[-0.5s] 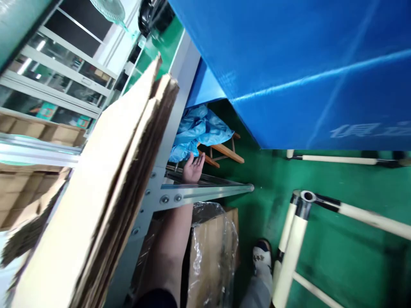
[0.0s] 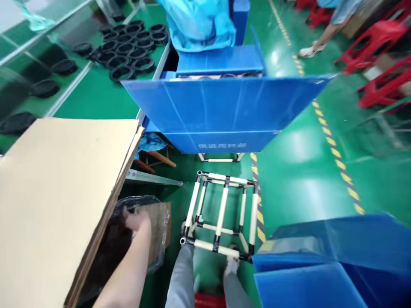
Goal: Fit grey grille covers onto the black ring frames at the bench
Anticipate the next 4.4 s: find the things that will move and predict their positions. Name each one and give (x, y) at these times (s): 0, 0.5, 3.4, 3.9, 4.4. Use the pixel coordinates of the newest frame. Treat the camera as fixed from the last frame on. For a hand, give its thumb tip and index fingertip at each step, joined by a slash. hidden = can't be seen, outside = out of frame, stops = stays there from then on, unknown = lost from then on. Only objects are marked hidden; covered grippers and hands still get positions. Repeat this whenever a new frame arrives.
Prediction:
left hand: (139, 206)/(126, 204) outside outside unknown

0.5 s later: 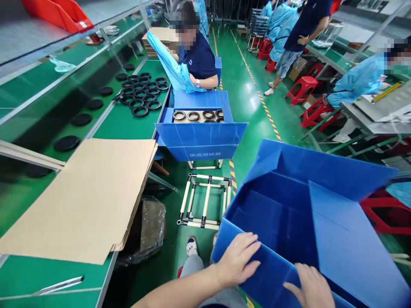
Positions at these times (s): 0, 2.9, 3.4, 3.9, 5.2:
blue corrugated plastic box: (305, 222) (211, 200) (254, 221) (244, 212) (243, 221)
silver utility knife: (61, 285) (257, 155) (322, 217) (269, 234) (241, 213)
left hand: (256, 267)/(260, 244) (170, 230)/(179, 224) (221, 243)/(220, 237) (204, 225)/(189, 215) (224, 258)/(205, 234)
right hand: (289, 281)/(291, 272) (246, 175)/(246, 178) (322, 229)/(303, 221) (272, 245)/(262, 228) (252, 211)/(242, 207)

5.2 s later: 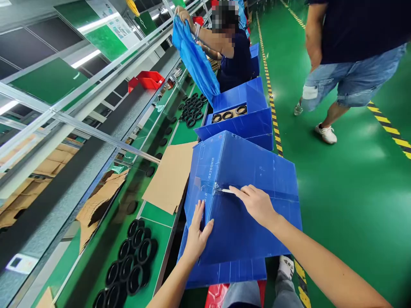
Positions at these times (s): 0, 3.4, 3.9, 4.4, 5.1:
blue corrugated plastic box: (238, 201) hidden hidden (255, 200) (205, 199)
silver utility knife: (229, 192) (294, 201) (293, 206) (342, 225) (235, 185)
right hand: (243, 193)/(231, 187) (301, 204)/(296, 199) (301, 207)/(296, 205) (342, 227)/(339, 223) (233, 173)/(233, 185)

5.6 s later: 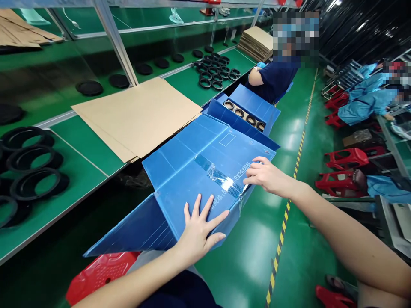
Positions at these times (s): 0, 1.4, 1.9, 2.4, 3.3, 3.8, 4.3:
blue corrugated plastic box: (202, 180) (192, 182) (194, 177) (196, 171) (231, 213) (238, 221) (253, 237)
silver utility knife: (246, 187) (240, 184) (160, 157) (64, 168) stops
right hand: (255, 176)/(246, 185) (242, 178)/(241, 185) (158, 161)/(161, 162) (107, 161)/(104, 153) (235, 206)/(247, 199) (242, 225)/(257, 212) outside

